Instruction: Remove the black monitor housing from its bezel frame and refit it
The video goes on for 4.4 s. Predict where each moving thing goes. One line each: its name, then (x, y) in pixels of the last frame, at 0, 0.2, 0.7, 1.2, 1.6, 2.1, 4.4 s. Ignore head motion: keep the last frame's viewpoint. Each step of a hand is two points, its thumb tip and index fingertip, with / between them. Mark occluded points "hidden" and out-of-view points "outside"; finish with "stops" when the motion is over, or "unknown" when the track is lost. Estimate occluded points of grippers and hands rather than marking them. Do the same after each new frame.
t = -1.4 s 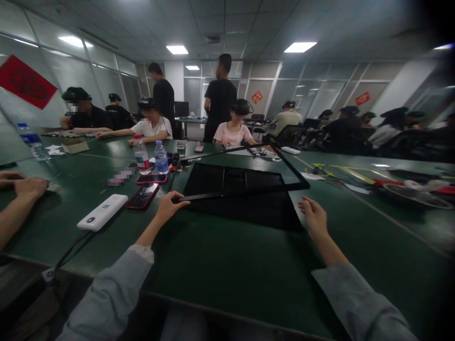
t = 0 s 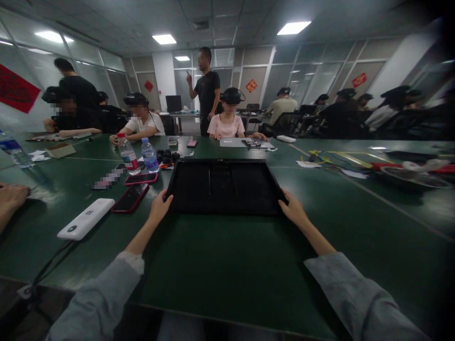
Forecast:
black monitor bezel frame: (223, 184) (212, 185) (212, 185) (213, 185) (213, 185) (214, 185) (360, 159)
black monitor housing: (223, 187) (212, 187) (212, 187) (213, 187) (213, 187) (214, 187) (354, 196)
left hand: (171, 195)/(168, 188) (159, 194)/(156, 190) (159, 194)/(156, 190) (168, 193)/(162, 180) (174, 197)/(174, 187) (161, 191)/(160, 187) (167, 194)/(168, 190)

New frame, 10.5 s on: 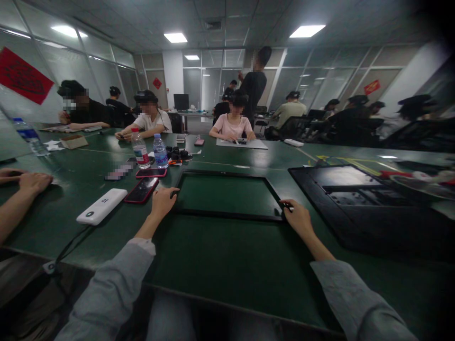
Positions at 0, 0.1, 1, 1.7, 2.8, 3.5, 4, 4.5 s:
black monitor bezel frame: (227, 194) (227, 194) (227, 193) (227, 192) (229, 193) (230, 187) (232, 163) (231, 156)
black monitor housing: (361, 200) (361, 200) (361, 200) (361, 200) (361, 200) hidden hidden (266, 186)
left hand: (175, 195)/(179, 189) (175, 195)/(179, 190) (176, 196)/(179, 191) (175, 193)/(178, 189) (193, 212)/(191, 203) (190, 202)/(185, 198) (187, 193)/(183, 191) (185, 189)/(181, 187)

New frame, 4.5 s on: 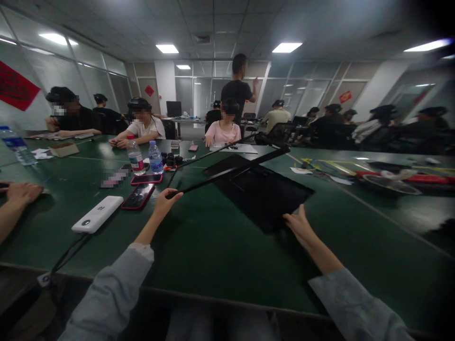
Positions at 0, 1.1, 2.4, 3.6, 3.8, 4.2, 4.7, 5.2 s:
black monitor bezel frame: (224, 161) (224, 182) (219, 186) stops
black monitor housing: (257, 188) (224, 187) stops
left hand: (182, 193)/(178, 191) (197, 215)/(189, 210) unknown
right hand: (282, 211)/(292, 197) (276, 195)/(276, 188) (271, 198)/(271, 191) (270, 197)/(271, 191) (270, 197)/(271, 191) (268, 197)/(271, 190) (270, 197)/(274, 188) (255, 201)/(250, 192)

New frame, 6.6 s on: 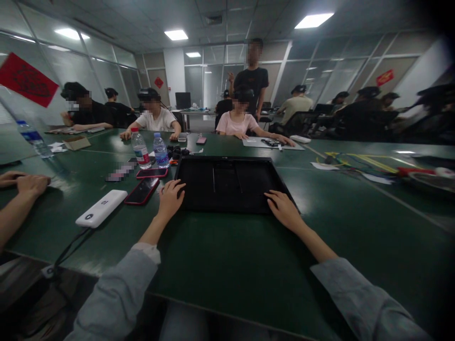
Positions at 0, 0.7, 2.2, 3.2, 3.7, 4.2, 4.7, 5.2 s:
black monitor bezel frame: (229, 183) (226, 188) (344, 191) (346, 157) (239, 179) (225, 184) (223, 190) (223, 192)
black monitor housing: (229, 185) (226, 190) (344, 194) (360, 195) stops
left hand: (183, 191)/(185, 185) (170, 190)/(170, 183) (171, 189)/(172, 187) (172, 190)/(174, 188) (168, 180)/(162, 173) (170, 187)/(170, 187) (173, 193)/(170, 190) (174, 194)/(172, 190)

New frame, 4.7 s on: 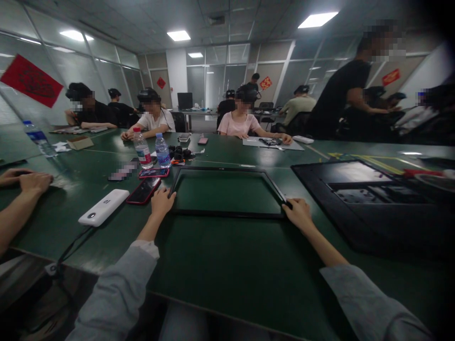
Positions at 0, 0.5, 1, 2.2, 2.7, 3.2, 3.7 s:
left hand: (175, 193)/(172, 190) (176, 194)/(173, 190) (191, 200)/(190, 194) (192, 209)/(189, 202) stops

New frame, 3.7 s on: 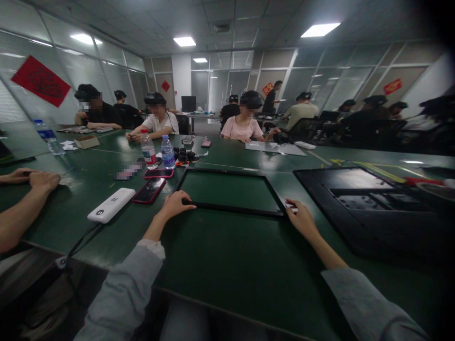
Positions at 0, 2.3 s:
black monitor bezel frame: (229, 189) (231, 149)
black monitor housing: (368, 203) (329, 193)
left hand: (196, 206)/(190, 202) (190, 187)/(186, 186)
right hand: (287, 207)/(284, 200) (330, 228)/(385, 237)

